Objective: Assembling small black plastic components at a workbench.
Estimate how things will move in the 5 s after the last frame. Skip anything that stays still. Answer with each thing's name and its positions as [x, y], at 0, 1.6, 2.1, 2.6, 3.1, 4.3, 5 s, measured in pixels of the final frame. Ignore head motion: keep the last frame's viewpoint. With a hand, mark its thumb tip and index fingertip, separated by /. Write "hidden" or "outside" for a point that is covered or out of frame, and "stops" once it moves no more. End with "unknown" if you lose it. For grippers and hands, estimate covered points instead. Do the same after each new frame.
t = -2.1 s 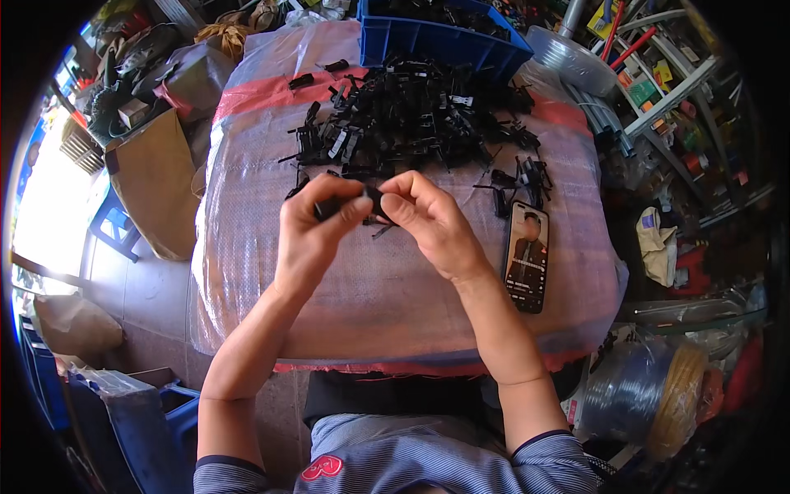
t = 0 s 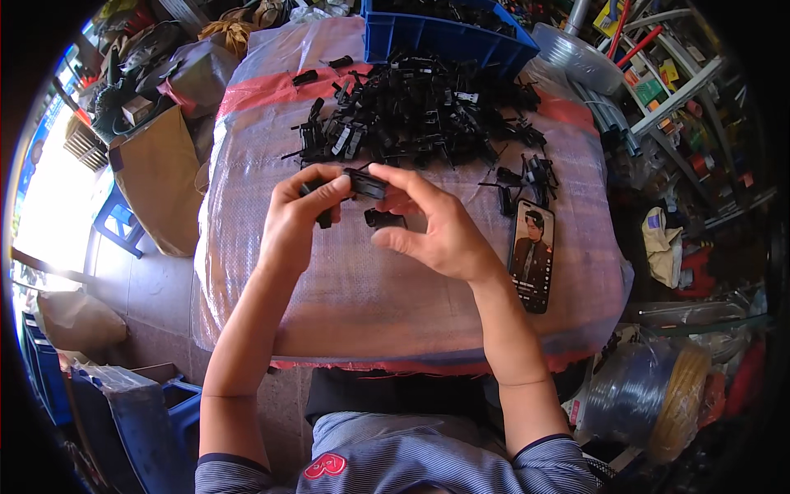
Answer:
handful of black plastic pieces: [321, 207] [336, 201] [338, 210] [322, 214] [347, 213] hidden hidden
black plastic part with stem: [384, 219] [385, 190] [378, 202] [362, 192] [378, 200] hidden hidden
left hand: [355, 189]/[354, 184] [370, 194]/[361, 187] [377, 214]/[367, 200] [343, 175]/[341, 181] [375, 194]/[371, 195] [340, 68]/[320, 59] [379, 109]/[377, 101]
right hand: [379, 222]/[380, 188] [410, 179]/[409, 168] [393, 203]/[392, 199] [373, 241]/[375, 191] [379, 207]/[382, 185] [394, 240]/[393, 209] [415, 212]/[418, 191]

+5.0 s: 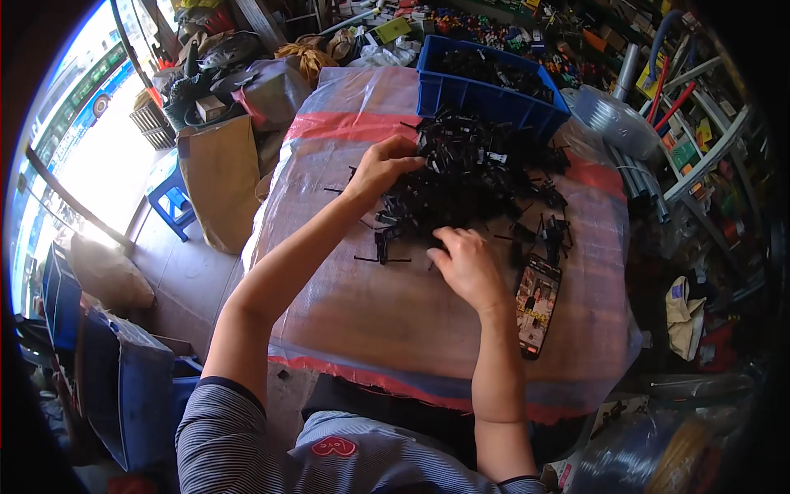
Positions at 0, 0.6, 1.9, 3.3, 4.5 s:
black plastic part with stem: hidden [440, 212] [426, 236] [416, 279] [409, 259]
left hand: [419, 161]/[419, 153] [427, 220]/[425, 175] unknown
right hand: [435, 252]/[441, 236] [460, 211]/[440, 201] [418, 233]/[409, 229] [424, 286]/[420, 265] [425, 253]/[416, 251]

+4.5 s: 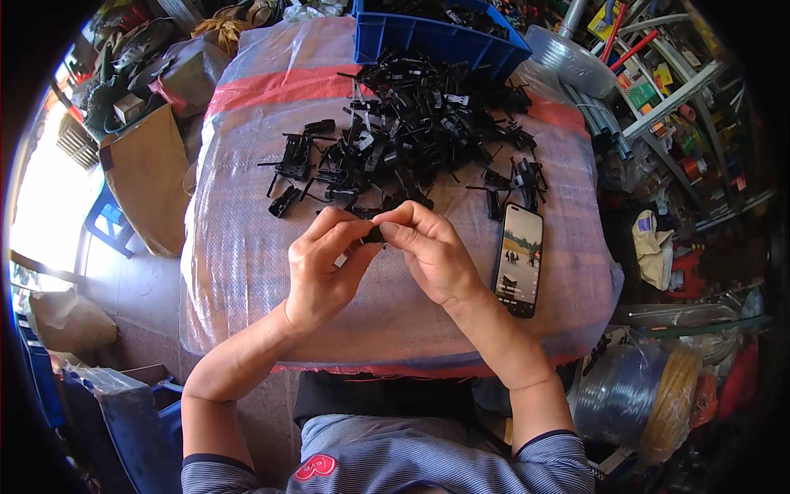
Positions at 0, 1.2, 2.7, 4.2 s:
black plastic part with stem: hidden [342, 224] [360, 224] hidden
handful of black plastic pieces: hidden [283, 208] [317, 223] [316, 218]
left hand: [373, 248]/[371, 228] [298, 184]/[292, 171] [355, 215]/[359, 222] [359, 218]/[352, 204]
right hand: [391, 223]/[378, 221] [346, 252]/[334, 234] [360, 234]/[360, 198] [399, 207]/[405, 187]

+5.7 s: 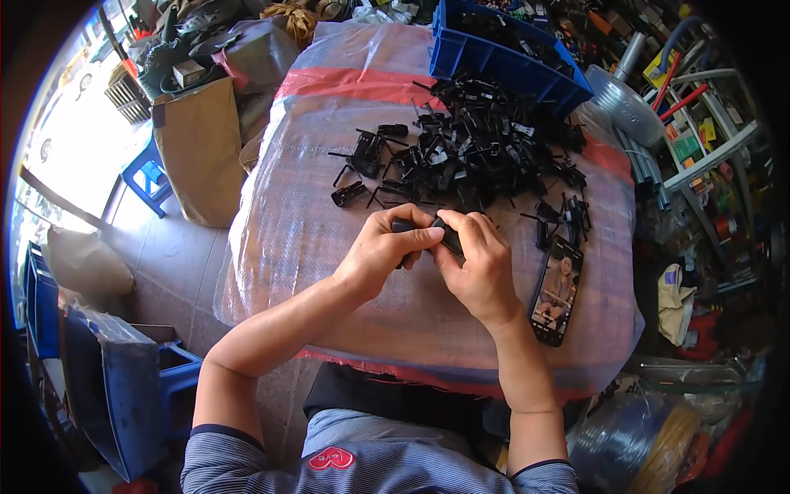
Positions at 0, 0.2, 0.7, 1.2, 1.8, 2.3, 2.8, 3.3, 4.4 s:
handful of black plastic pieces: [402, 227] [403, 232] [399, 223] [381, 222] [394, 220] [396, 229] [391, 239] [396, 225] hidden
black plastic part with stem: hidden hidden hidden [444, 209] [443, 222] [437, 225] [442, 230] [439, 232] hidden
left hand: [439, 233]/[434, 235] [440, 235]/[429, 236] [440, 231]/[428, 230] [410, 208]/[415, 195] [432, 231]/[427, 220] [429, 241]/[424, 222] [421, 217]/[422, 218] [432, 233]/[426, 225] [439, 179]/[443, 177]
right hand: [440, 241]/[445, 213] [435, 242]/[441, 221] [429, 234]/[437, 210] [448, 223]/[451, 199] [460, 214]/[460, 197] [453, 222]/[442, 218] [435, 258]/[443, 209] [438, 239]/[439, 214] [475, 257]/[478, 239]

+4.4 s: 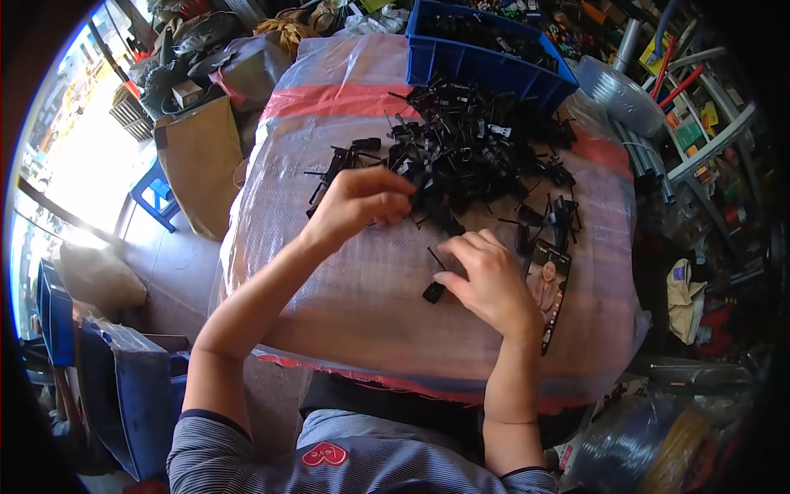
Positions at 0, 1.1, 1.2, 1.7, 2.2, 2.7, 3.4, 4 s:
black plastic part with stem: [434, 290] [401, 236] [402, 237] [402, 244] [411, 251] hidden hidden hidden
left hand: [402, 197]/[410, 193] [400, 248]/[402, 231] [402, 251]/[404, 231] [398, 255]/[402, 235] [397, 235]/[396, 245] [374, 207]/[364, 211] [413, 251]/[411, 223] [401, 250]/[400, 236]
right hand: [447, 272]/[449, 253] [412, 246]/[411, 233] [412, 246]/[413, 235] [417, 243]/[416, 240] [401, 260]/[404, 226] [416, 230]/[420, 202] [434, 220]/[433, 212] [419, 240]/[418, 232]

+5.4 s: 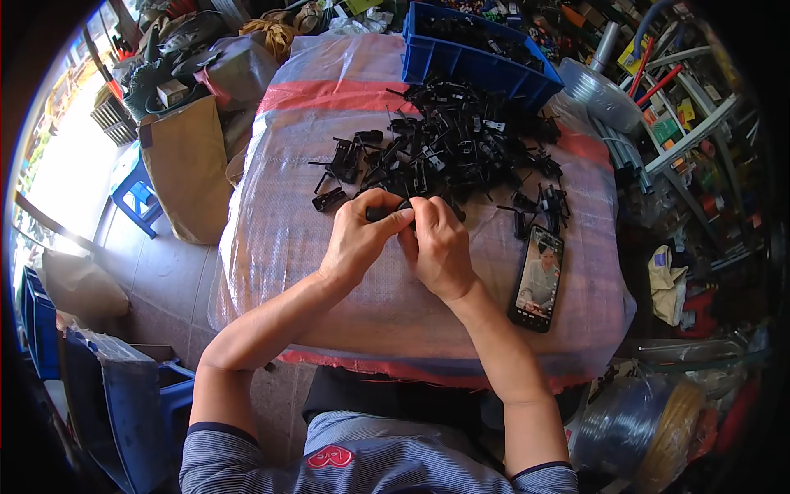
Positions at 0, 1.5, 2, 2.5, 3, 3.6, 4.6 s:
handful of black plastic pieces: [377, 214] [386, 233] [366, 202] [386, 225] [361, 203] [385, 227] [393, 239]
black plastic part with stem: hidden hidden hidden hidden [434, 215] [433, 207] [424, 228]
left hand: [408, 215]/[400, 209] [416, 233]/[413, 212] [405, 210]/[398, 203] [416, 232]/[407, 219] [361, 177]/[371, 172] [421, 223]/[413, 218] [421, 241]/[416, 223]
right hand: [407, 224]/[414, 200] [436, 215]/[431, 211] [416, 230]/[412, 210] [415, 234]/[418, 209] [443, 224]/[448, 199] [452, 194]/[452, 194] [431, 220]/[427, 221]

